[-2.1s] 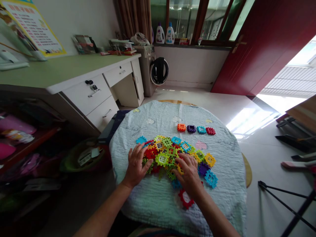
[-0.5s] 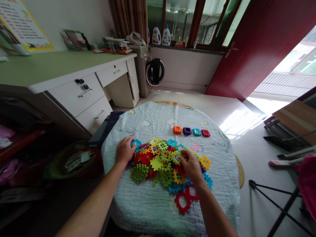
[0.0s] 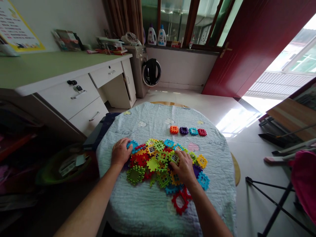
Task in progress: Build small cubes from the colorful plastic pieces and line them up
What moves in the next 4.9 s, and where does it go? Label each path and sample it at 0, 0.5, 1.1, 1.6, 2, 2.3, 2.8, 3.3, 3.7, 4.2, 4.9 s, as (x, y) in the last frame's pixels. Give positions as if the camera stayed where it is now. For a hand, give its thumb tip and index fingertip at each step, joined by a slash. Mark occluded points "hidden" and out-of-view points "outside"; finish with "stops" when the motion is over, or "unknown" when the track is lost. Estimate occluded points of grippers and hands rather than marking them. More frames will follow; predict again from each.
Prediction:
lime green solid tile: (153, 164) (153, 164) (159, 158) (183, 157) (183, 157) (183, 156) (177, 155) (177, 155) (167, 131) (163, 130) (162, 130)
right hand: (172, 162)/(174, 152) (171, 158)/(172, 151) (162, 155)/(159, 157) (180, 158)/(181, 150) (181, 161)/(181, 152) (181, 160)/(180, 151) (175, 160)/(175, 150) (176, 160)/(175, 150) (166, 136)/(166, 128) (167, 130)/(167, 121) (163, 133)/(163, 128)

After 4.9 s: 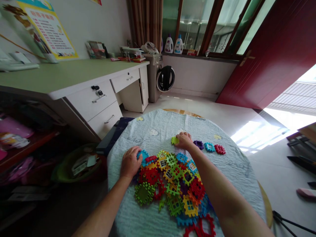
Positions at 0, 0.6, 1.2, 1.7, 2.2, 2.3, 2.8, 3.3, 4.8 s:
green window tile: hidden hidden hidden hidden (169, 175) (168, 176) (171, 162) (179, 168) (171, 189)
left hand: (141, 154)/(142, 150) (145, 155)/(144, 150) (162, 183)/(165, 174) (180, 188)/(174, 175) (170, 183)/(171, 166) (168, 185)/(170, 168) (168, 199)/(166, 179) (168, 200)/(168, 180) (168, 196)/(173, 177)
right hand: (176, 145)/(176, 139) (176, 181)/(174, 167) (201, 190)/(198, 181) (205, 192)/(204, 183) (203, 194)/(202, 186) (201, 191)/(200, 184) (177, 169)/(169, 156) (178, 175)/(175, 164) (172, 196)/(166, 179)

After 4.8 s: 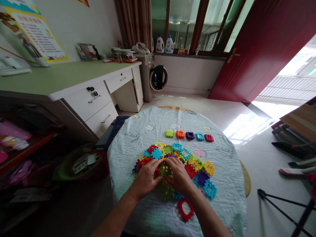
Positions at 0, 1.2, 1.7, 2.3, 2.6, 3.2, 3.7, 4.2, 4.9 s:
green window tile: (165, 170) (167, 168) (161, 132) stops
left hand: (163, 175)/(167, 160) (162, 172)/(163, 162) (158, 137)/(158, 131) (158, 137)/(160, 130) (158, 136)/(161, 132) (157, 135)/(160, 131) (154, 137)/(157, 127) (142, 151)/(143, 150) (145, 161)/(144, 159)
right hand: (167, 176)/(161, 163) (176, 172)/(173, 156) (203, 148)/(204, 146) stops

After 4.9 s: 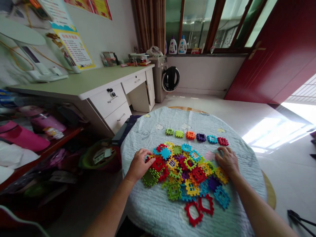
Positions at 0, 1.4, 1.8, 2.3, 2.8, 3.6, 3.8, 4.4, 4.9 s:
light blue solid tile: (166, 153) (166, 153) (166, 153) (166, 153) (166, 153) (166, 153) (166, 153) (158, 146) (172, 151)
red window tile: (161, 148) (161, 148) (161, 148) (161, 148) (162, 146) (155, 141) stops
left hand: (153, 159)/(152, 156) (153, 146)/(154, 146) (156, 147)/(156, 147) (157, 148)/(158, 150) (160, 151)/(159, 149) (150, 146)/(151, 142) stops
right hand: (217, 153)/(218, 149) (217, 153)/(218, 150) (217, 153)/(218, 149) (217, 153)/(218, 150) (217, 153)/(217, 150) (184, 156)/(180, 154) (181, 152)/(176, 149) (164, 150)/(159, 151) (177, 149)/(175, 144)

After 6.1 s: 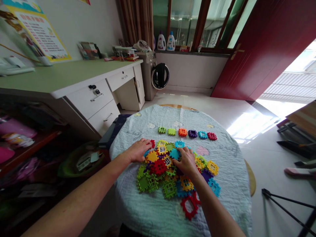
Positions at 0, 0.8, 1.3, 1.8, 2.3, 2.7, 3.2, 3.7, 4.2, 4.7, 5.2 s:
light blue solid tile: (175, 154) (173, 158) (175, 158) (173, 157) (182, 149) (205, 134) stops
light blue window tile: (147, 153) (170, 157) hidden hidden hidden hidden hidden hidden hidden hidden hidden
lime green open frame tile: (184, 160) (184, 160) (184, 160) (184, 160) (184, 160) (184, 160) (184, 160) (184, 160) (184, 160) (184, 160) (191, 151)
left hand: (143, 156)/(151, 151) (171, 159)/(174, 150) (170, 157)/(175, 149) (145, 143)/(147, 140) (145, 144)/(146, 143) stops
right hand: (174, 160)/(176, 150) (173, 166)/(174, 150) (172, 164)/(174, 154) (169, 164)/(173, 154) (182, 155)/(183, 146) (204, 138)/(204, 132) (204, 139)/(201, 131) (204, 138)/(201, 130) (204, 139)/(200, 131) (201, 137)/(199, 129) (199, 156)/(192, 145)

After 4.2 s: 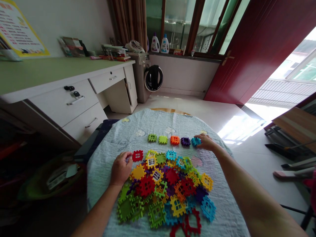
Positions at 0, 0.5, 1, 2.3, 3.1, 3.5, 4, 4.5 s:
lime green open frame tile: hidden (183, 164) (184, 163) (194, 165) stops
yellow window tile: (151, 161) (151, 161) (151, 161) (151, 162) (151, 168) (146, 172) (143, 171) (143, 171)
left hand: (131, 157)/(133, 156) (131, 157)/(133, 156) (130, 158)/(133, 157) (132, 157)/(134, 158) (155, 169)/(156, 166) (144, 163)/(146, 156) (133, 173)/(135, 164) (130, 197)/(137, 174)
right hand: (198, 147)/(194, 138) (194, 146)/(193, 137) (192, 168)/(185, 155) (154, 165)/(153, 153) (159, 166)/(157, 163) (161, 190)/(161, 187) (135, 224)/(129, 196) (141, 199)/(139, 191)

